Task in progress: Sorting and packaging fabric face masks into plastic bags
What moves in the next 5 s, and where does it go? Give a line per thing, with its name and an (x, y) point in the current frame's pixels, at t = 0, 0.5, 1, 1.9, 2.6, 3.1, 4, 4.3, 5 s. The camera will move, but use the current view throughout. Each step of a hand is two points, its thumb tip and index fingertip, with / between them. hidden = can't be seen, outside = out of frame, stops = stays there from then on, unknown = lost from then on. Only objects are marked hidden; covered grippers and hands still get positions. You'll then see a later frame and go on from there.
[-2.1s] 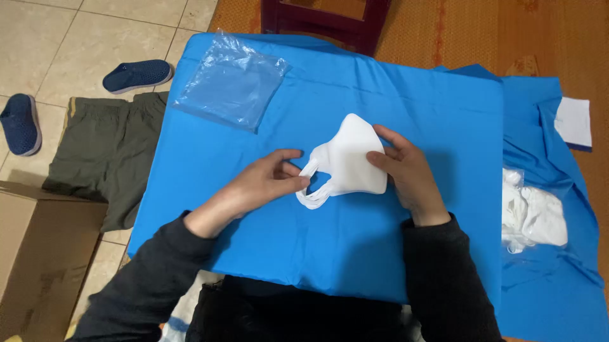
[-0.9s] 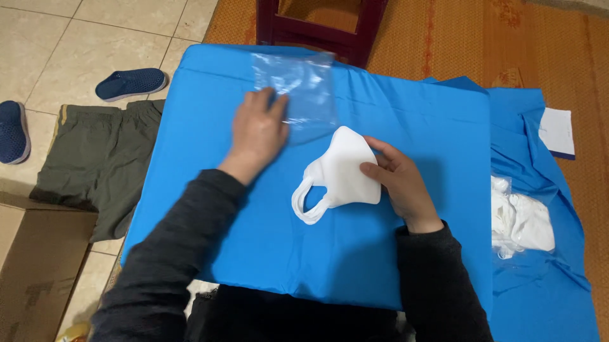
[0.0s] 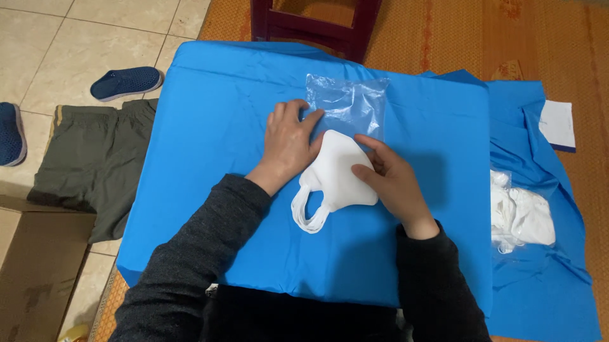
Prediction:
stack of white face masks: (339, 173) (335, 172) (335, 166) (333, 158) (325, 155) (326, 156) (327, 143) (329, 127) (327, 97)
clear plastic bag: (346, 109) (345, 100) (349, 101) (342, 98) (335, 99) (332, 100) (337, 97) (335, 97) (325, 102)
left hand: (323, 134)/(321, 114) (320, 116)/(313, 103) (322, 126)/(319, 105) (325, 141)/(316, 146) (323, 134)/(314, 136) (321, 132)/(311, 135) (297, 140)/(305, 129) (302, 142)/(303, 122) (303, 149)/(305, 103)
right hand: (355, 170)/(359, 139) (348, 164)/(351, 130) (355, 156)/(350, 143) (337, 200)/(342, 137) (348, 167)/(331, 139) (341, 166)/(330, 136) (352, 151)/(320, 129) (342, 132)/(313, 115) (335, 120)/(310, 87)

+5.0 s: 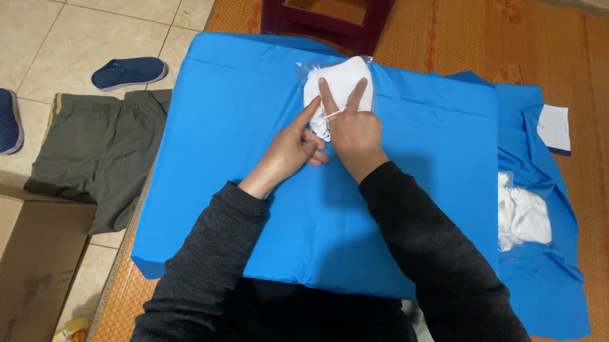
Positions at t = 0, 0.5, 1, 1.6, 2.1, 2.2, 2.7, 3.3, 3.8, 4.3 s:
stack of white face masks: (338, 93) (341, 103) (345, 105) (344, 109) (345, 113) (344, 117) (350, 120) (349, 122) stops
clear plastic bag: (337, 97) (340, 106) (345, 109) (343, 114) (345, 117) (344, 121) (349, 130) (347, 131) (346, 121) (345, 123)
left hand: (314, 144)/(317, 98) (286, 136)/(300, 101) (330, 149)/(342, 118) (318, 145)/(312, 131) (313, 138)/(313, 105) (308, 137)/(307, 110) (319, 142)/(319, 131) (320, 158)/(317, 151) (319, 147)/(310, 148) (328, 145)/(319, 123)
right hand: (345, 116)/(322, 82) (362, 138)/(347, 105) (346, 155)/(353, 118) (348, 157)/(355, 120) (350, 156)/(339, 126) (348, 167)/(334, 137) (325, 197)/(316, 172) (380, 192)/(369, 168) (380, 148)/(378, 156) (380, 150)/(383, 142)

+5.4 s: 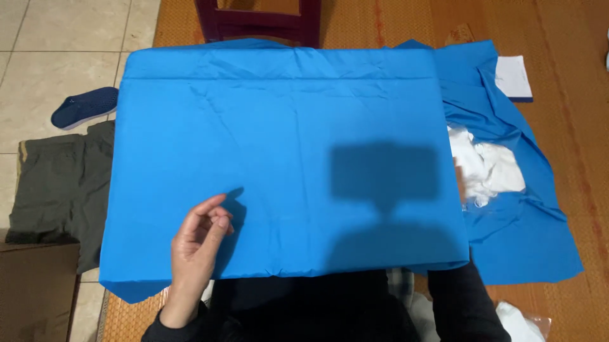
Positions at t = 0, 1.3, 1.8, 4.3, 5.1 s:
left hand: (224, 218)/(224, 197) (254, 229)/(256, 210) (258, 229)/(261, 210) (267, 227)/(270, 208) (258, 230)/(272, 196)
right hand: (470, 172)/(444, 149) (426, 299)/(456, 276) (425, 295)/(448, 275) unknown

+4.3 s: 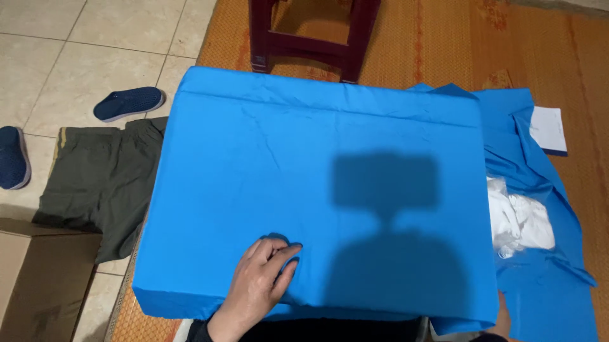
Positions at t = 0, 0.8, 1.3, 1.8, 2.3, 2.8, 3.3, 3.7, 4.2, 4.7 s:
clear plastic bag: hidden hidden (600, 295) (364, 135) (346, 125) (318, 126) (352, 116) (269, 103) (236, 123) (239, 122)
stack of white face masks: hidden hidden (602, 295) (354, 143) (343, 133) (323, 140) (348, 156) (396, 165) (445, 151) (441, 139)
left hand: (297, 264)/(301, 245) (293, 272)/(309, 238) (302, 233)/(320, 198) (320, 136)/(317, 115) (303, 129)/(290, 110) (310, 140)/(298, 113) (339, 134)/(330, 105) (244, 69)/(243, 71) (222, 95)/(189, 59) (320, 149)/(328, 141)

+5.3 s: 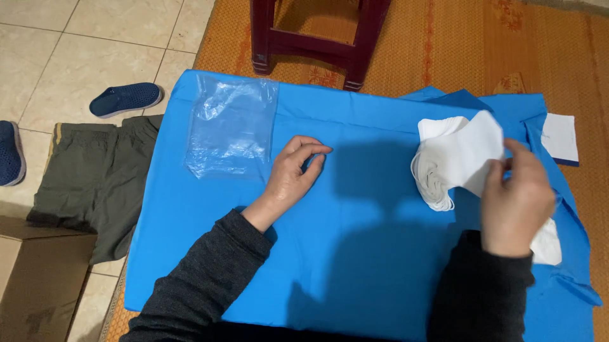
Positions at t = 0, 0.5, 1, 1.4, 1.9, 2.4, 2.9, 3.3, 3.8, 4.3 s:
white face mask: (466, 152) (365, 150) (355, 155) (357, 156) (358, 158) (358, 158) (358, 158) (358, 158) hidden hidden
white face mask: hidden hidden hidden hidden hidden (461, 150) (463, 152) (453, 143) (365, 152) (360, 157)
left hand: (322, 156)/(330, 150) (323, 160)/(319, 126) (309, 157)/(321, 148) (309, 167)/(322, 155) (316, 170)/(320, 154) (312, 157)/(317, 148) (312, 157)/(318, 148) (316, 153)/(319, 140) (318, 162)/(326, 141) (317, 173)/(325, 153)
right hand: (500, 164)/(509, 139) (397, 159)/(401, 131) (383, 162)/(375, 149) (388, 162)/(375, 151) (422, 152)/(416, 141) (467, 159)/(495, 142) (487, 159)/(499, 139) (487, 150)/(499, 143) (395, 157)/(399, 133) (392, 157)/(386, 143)

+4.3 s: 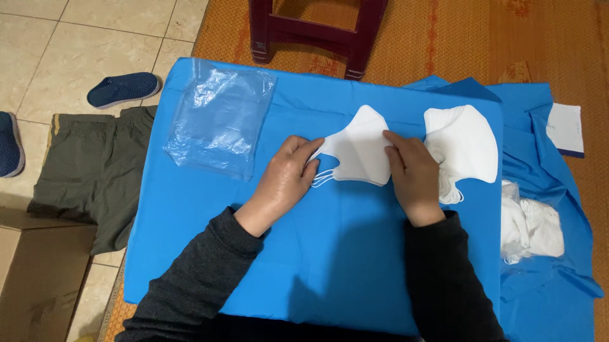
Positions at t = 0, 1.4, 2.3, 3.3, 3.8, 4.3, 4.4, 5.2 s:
white face mask: hidden hidden (465, 140) (363, 143) (358, 147) stops
left hand: (315, 162)/(324, 142) (320, 154)/(322, 138) (316, 149)/(318, 133) (316, 147)/(319, 120) (315, 155)/(323, 135) (314, 152)/(320, 138) (317, 153)/(318, 137) (317, 145)/(316, 128)
right hand: (392, 145)/(386, 132) (443, 137)/(442, 123) (481, 152)/(498, 144) (395, 144)/(399, 125) (389, 147)/(385, 133) (388, 152)/(381, 138) (395, 151)/(388, 132) (479, 151)/(500, 138)

